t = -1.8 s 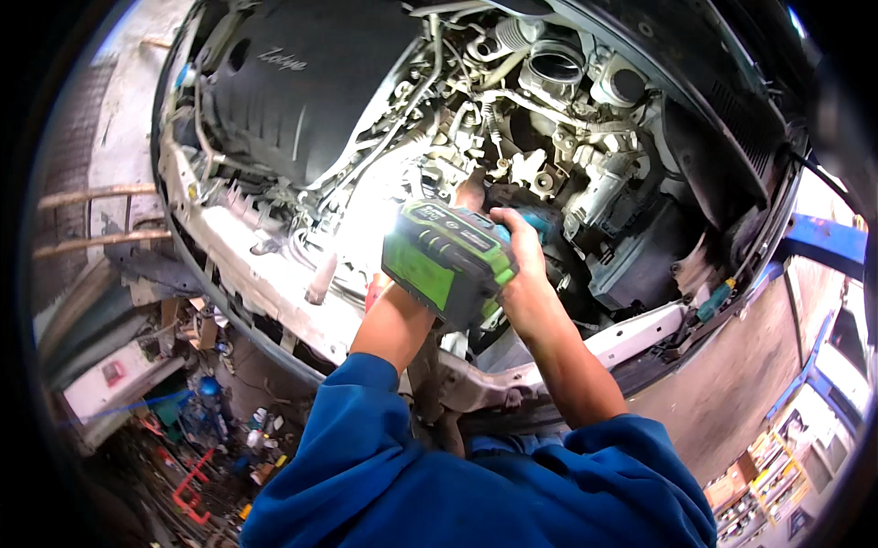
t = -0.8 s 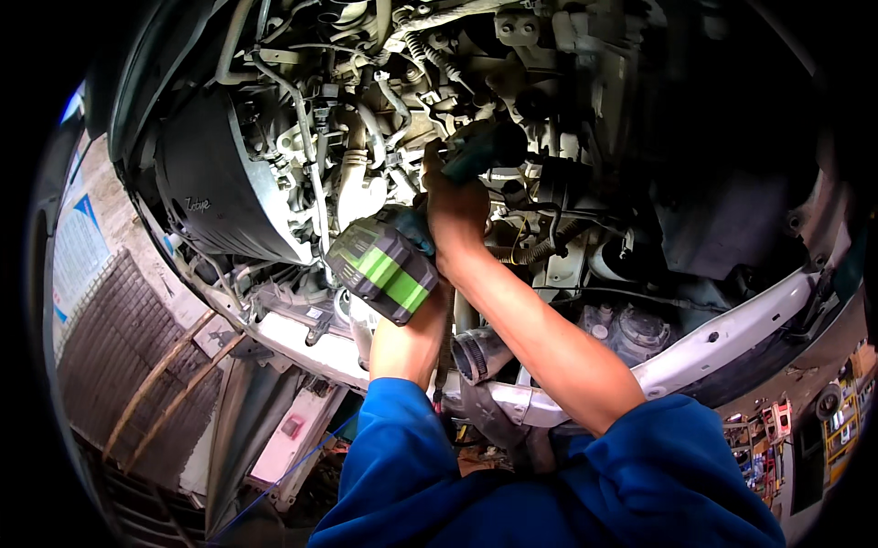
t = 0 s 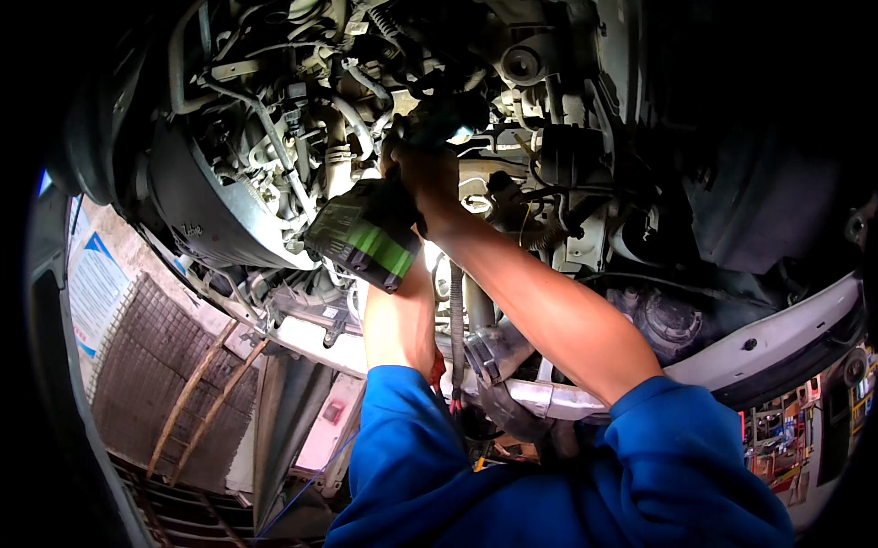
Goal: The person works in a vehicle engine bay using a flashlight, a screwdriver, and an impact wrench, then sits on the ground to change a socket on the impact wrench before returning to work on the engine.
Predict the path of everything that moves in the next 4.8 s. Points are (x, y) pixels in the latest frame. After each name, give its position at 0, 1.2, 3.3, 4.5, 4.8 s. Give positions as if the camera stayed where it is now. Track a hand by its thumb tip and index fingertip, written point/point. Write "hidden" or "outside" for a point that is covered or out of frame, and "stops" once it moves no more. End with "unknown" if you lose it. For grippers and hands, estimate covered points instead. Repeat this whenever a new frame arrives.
left hand: (421, 143)/(417, 147) (388, 180)/(381, 174) (350, 261)/(344, 235) (346, 260)/(352, 236) (330, 241)/(342, 226)
right hand: (391, 154)/(391, 162) (391, 166)/(396, 154) (409, 124)/(424, 137) (400, 133)/(409, 144) (397, 133)/(411, 141)

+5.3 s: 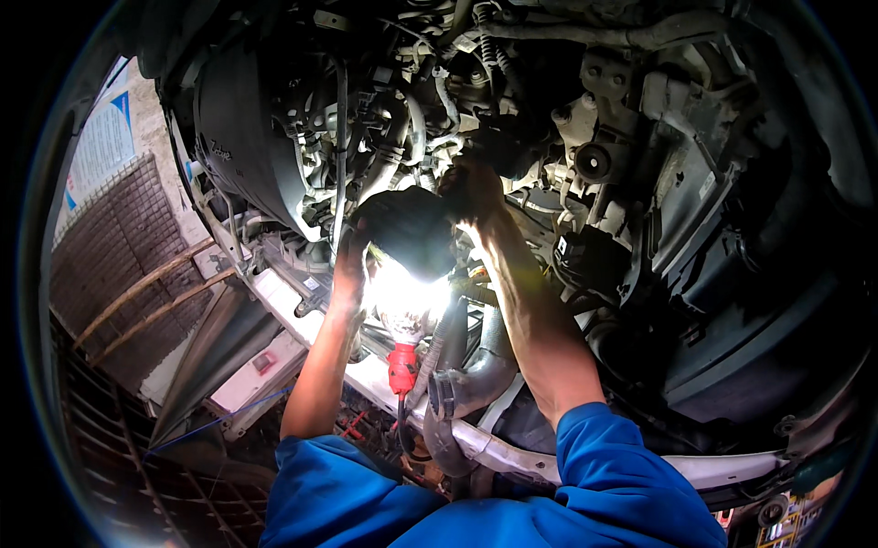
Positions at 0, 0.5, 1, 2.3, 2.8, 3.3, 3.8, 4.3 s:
left hand: (357, 226)/(374, 223) (356, 224)/(369, 213) (352, 224)/(367, 217) (350, 217)/(373, 213) (351, 223)/(370, 215) (355, 229)/(358, 215) (448, 139)/(457, 132) (448, 145)/(446, 135)

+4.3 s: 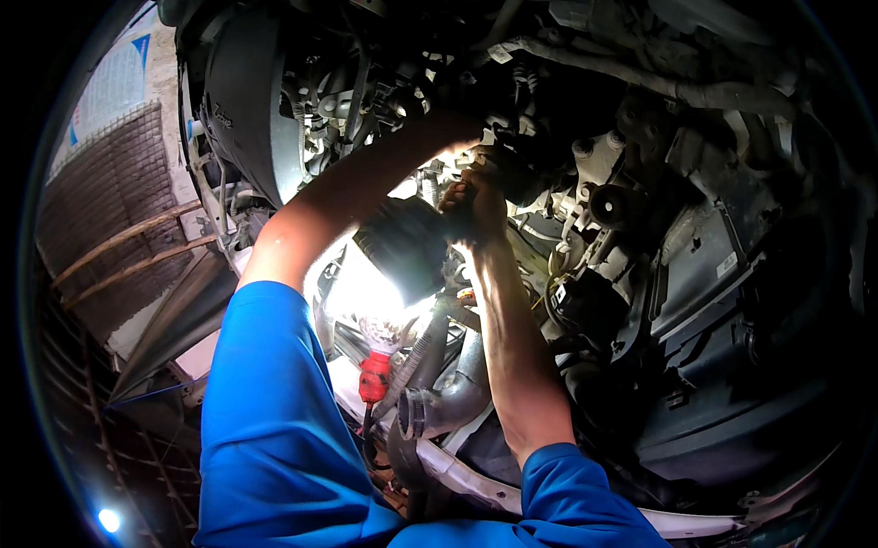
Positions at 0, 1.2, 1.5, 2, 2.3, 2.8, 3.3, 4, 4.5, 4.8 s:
left hand: (457, 153)/(457, 142) (459, 159)/(461, 139) (455, 156)/(461, 137) (453, 151)/(460, 134) (454, 153)/(461, 135) (454, 156)/(460, 136) (453, 159)/(459, 136) (453, 157)/(458, 136) (457, 157)/(462, 142) (479, 158)/(485, 146)

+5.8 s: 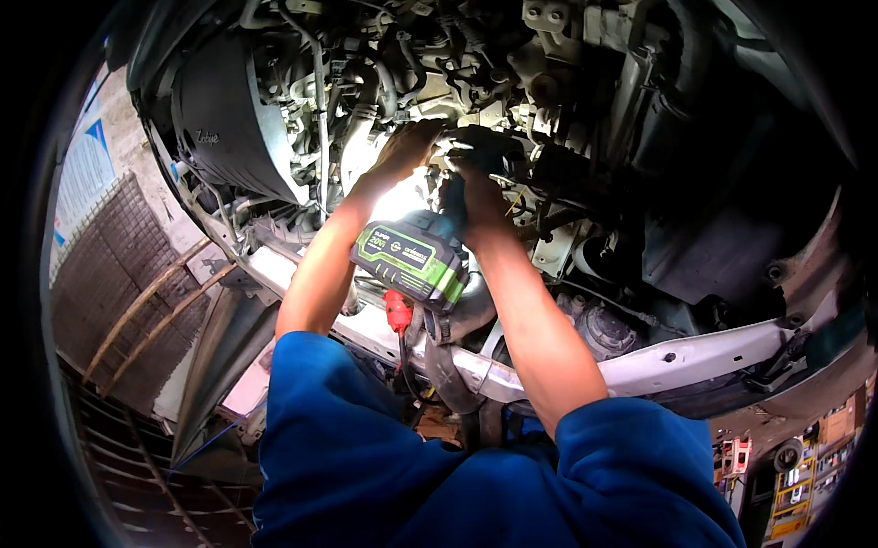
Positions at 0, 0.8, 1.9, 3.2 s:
cordless impact wrench with green battery: (436, 223) (416, 207) (413, 199) (428, 201)
left hand: (435, 147)/(442, 130) (379, 159)/(388, 142) (337, 304)/(338, 295) (387, 166)/(384, 145)
right hand: (454, 158)/(448, 170) (420, 149)/(422, 152) (428, 145)/(431, 152) (434, 144)/(440, 150)

